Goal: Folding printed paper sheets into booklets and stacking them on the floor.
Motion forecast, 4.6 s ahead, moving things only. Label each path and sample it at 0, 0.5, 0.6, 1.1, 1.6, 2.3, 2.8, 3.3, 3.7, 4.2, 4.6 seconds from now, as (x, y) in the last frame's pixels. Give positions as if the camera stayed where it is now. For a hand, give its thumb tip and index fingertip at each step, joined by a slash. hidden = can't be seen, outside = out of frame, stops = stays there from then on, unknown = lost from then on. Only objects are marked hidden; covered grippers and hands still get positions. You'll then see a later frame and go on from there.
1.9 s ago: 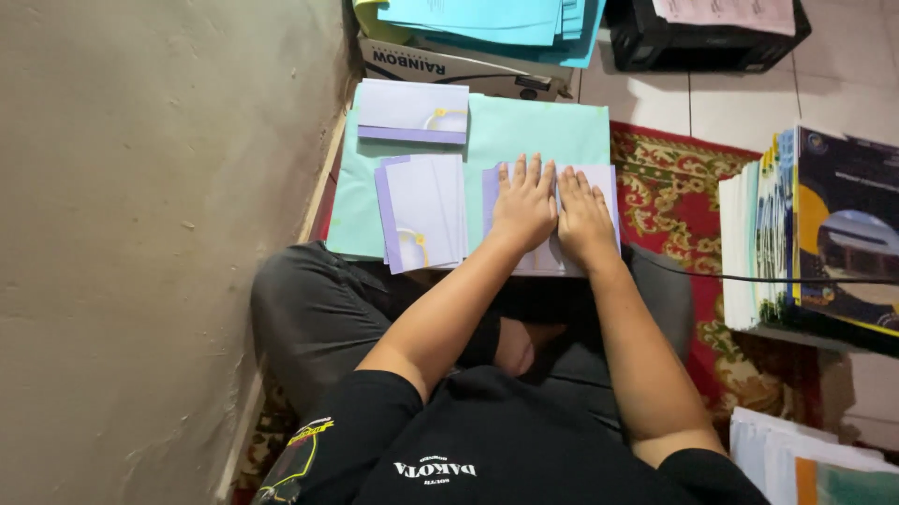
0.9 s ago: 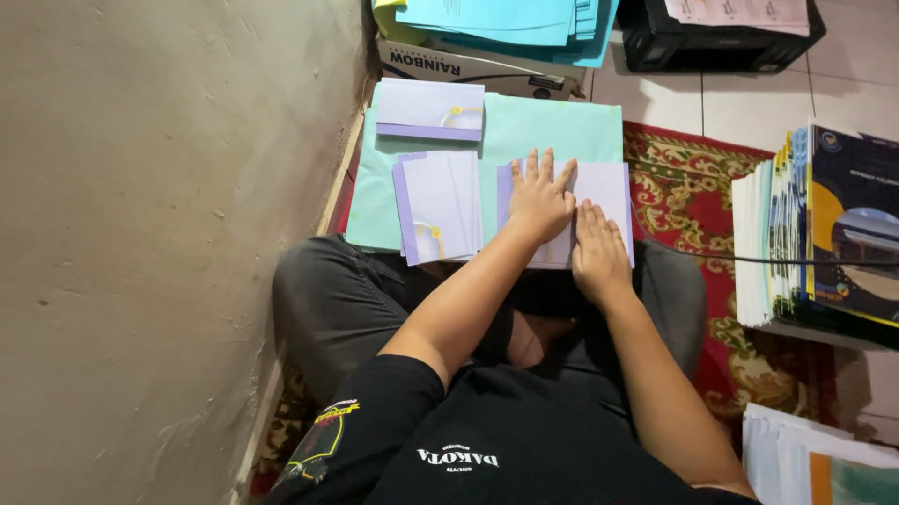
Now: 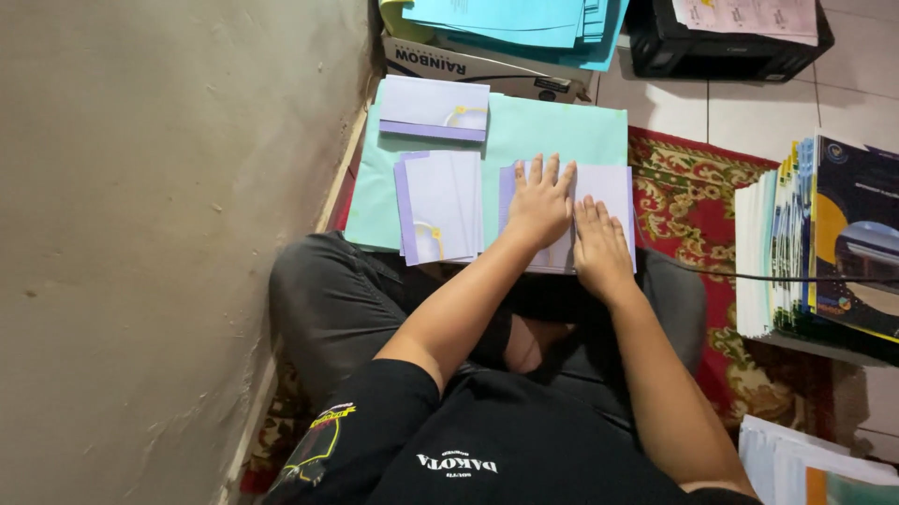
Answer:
lavender printed sheet: (545, 219) (546, 219) (549, 216) (547, 223) (450, 205) stops
lavender printed sheet: hidden hidden hidden (575, 188) (575, 188) (591, 197) (557, 189) (564, 182) (618, 173) (559, 192) (564, 206)
left hand: (567, 200)/(572, 167) (571, 205)/(586, 180) (574, 230)/(594, 197) (548, 282)/(575, 252) (482, 263)/(498, 237) (573, 237)/(583, 202) (571, 233)/(577, 206) (577, 221)/(572, 215) (578, 222)/(574, 199) (568, 231)/(579, 196) (572, 207)/(577, 170)
right hand: (580, 240)/(577, 205) (583, 235)/(582, 200) (585, 235)/(586, 207) (588, 223)/(587, 210) (577, 229)/(588, 211) (595, 228)/(628, 201) (608, 213)/(628, 195) (586, 235)/(576, 212) (590, 237)/(609, 196) (579, 249)/(573, 211) (588, 247)/(574, 209)

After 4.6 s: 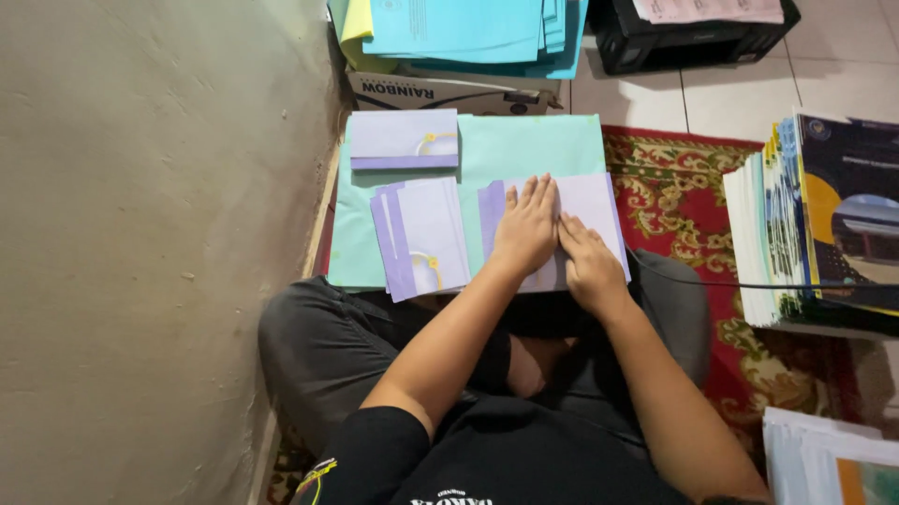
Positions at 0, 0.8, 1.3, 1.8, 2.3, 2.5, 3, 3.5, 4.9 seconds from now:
lavender printed sheet: (534, 236) (524, 242) (521, 245) stops
right hand: (576, 260)/(556, 223) (564, 240)/(555, 201) (559, 234)/(553, 195) (568, 257)/(560, 220) (571, 271)/(556, 230) (571, 263)/(555, 223) (570, 269)/(562, 229) (555, 225)/(552, 190) (564, 237)/(554, 201)

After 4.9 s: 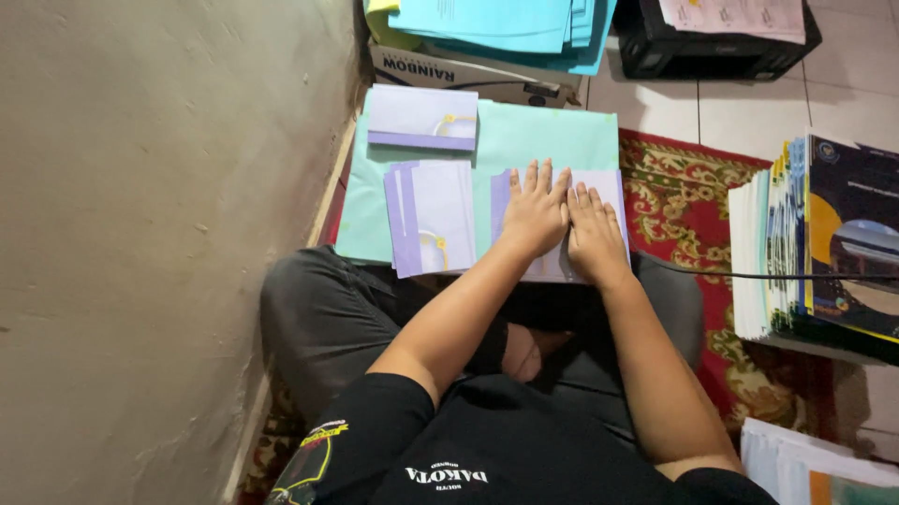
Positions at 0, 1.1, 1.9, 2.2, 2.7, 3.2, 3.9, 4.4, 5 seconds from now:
lavender printed sheet: (542, 227) (541, 225) (539, 227) (540, 224) (541, 223) (510, 210) (439, 218) (456, 214) (450, 207)
left hand: (565, 205)/(567, 173) (563, 204)/(568, 172) (559, 202)/(553, 169) (557, 202)/(553, 169) (571, 268)/(582, 233) (530, 270)/(549, 246) (463, 271)/(434, 221) (453, 260)/(412, 216) (517, 295)/(482, 229)
right hand: (576, 228)/(570, 191) (578, 255)/(571, 216) (576, 233)/(572, 199) (571, 204)/(568, 170) (596, 234)/(593, 209) (594, 238)/(592, 211) (591, 241)/(594, 215) stops

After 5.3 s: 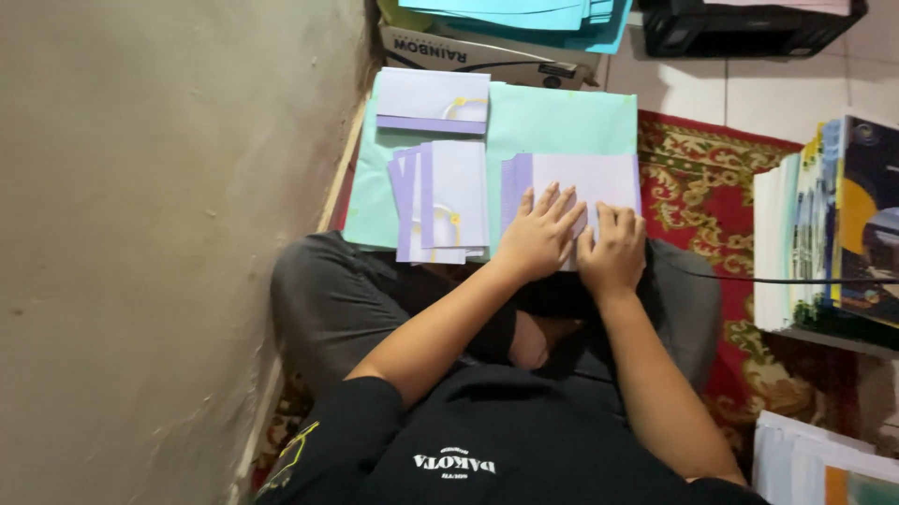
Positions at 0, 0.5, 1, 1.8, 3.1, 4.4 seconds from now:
lavender printed sheet: (580, 209) (587, 207) (567, 201) (567, 203) (550, 215) (548, 215)
left hand: (573, 239)/(585, 206) (588, 241)/(584, 201) (579, 214)/(577, 203) (581, 218)/(576, 207) (574, 200)/(581, 166) (570, 195)/(570, 163)
right hand: (590, 231)/(600, 206) (611, 232)/(644, 215) (564, 245)/(599, 190) (576, 234)/(585, 198) (582, 228)/(583, 189) (582, 213)/(581, 180)

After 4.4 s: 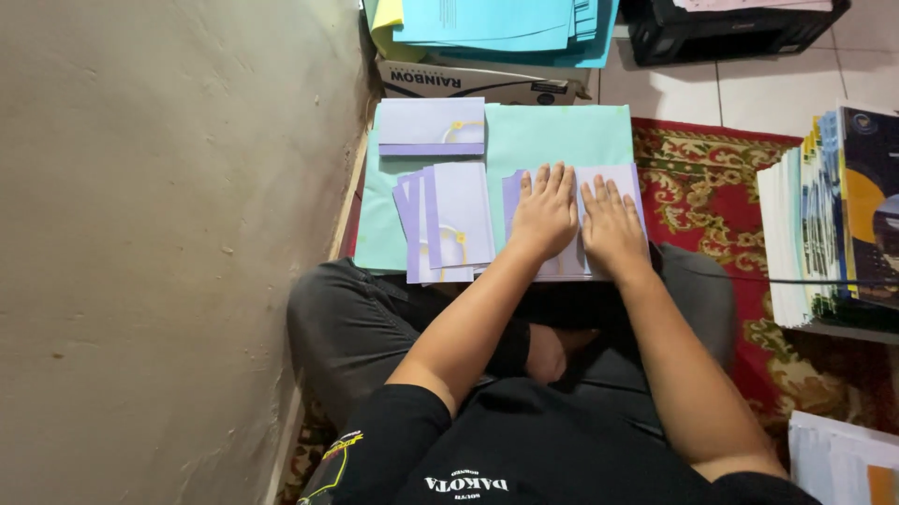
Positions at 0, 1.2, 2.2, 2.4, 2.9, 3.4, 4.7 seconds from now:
right hand: (586, 218)/(582, 187) (576, 209)/(579, 176) (587, 237)/(582, 202) (585, 214)/(580, 180) (587, 220)/(583, 187) (585, 252)/(580, 215) (590, 250)/(586, 218)

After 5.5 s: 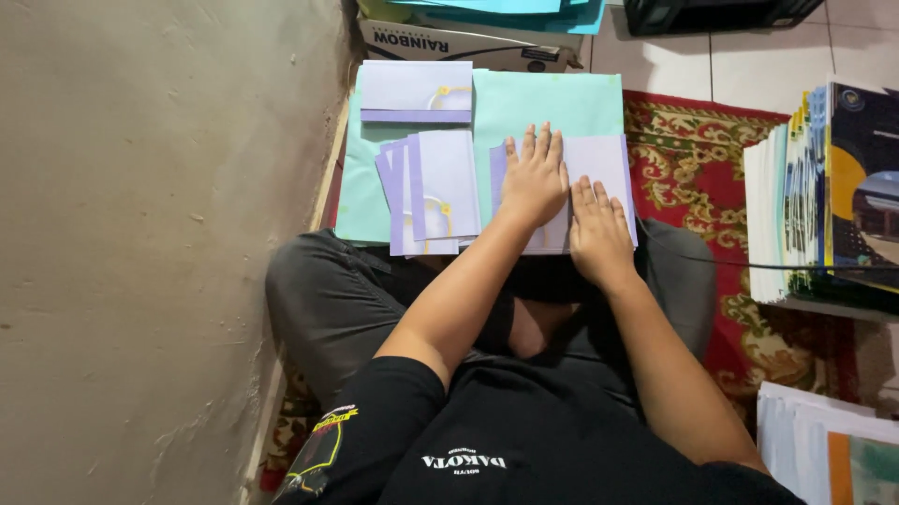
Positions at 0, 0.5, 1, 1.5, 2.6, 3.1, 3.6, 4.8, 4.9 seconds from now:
lavender printed sheet: (538, 198) (542, 197) (535, 207) (445, 189) stops
lavender printed sheet: hidden hidden (560, 178) (560, 178) (580, 179) (552, 166) (560, 166) (537, 193) (536, 193)
left hand: (562, 167)/(559, 136) (564, 188)/(570, 154) (549, 283)/(572, 223) (470, 229)/(491, 205) (574, 214)/(573, 174) (568, 190)/(566, 170) (568, 193)/(566, 171) (563, 177)/(560, 141) (562, 176)/(557, 141)
right hand: (576, 222)/(574, 186) (590, 186)/(586, 158) (602, 180)/(593, 159) (586, 184)/(589, 160) (616, 205)/(632, 184) (582, 203)/(569, 178) (604, 195)/(614, 159) (577, 223)/(566, 186) (575, 204)/(565, 169)

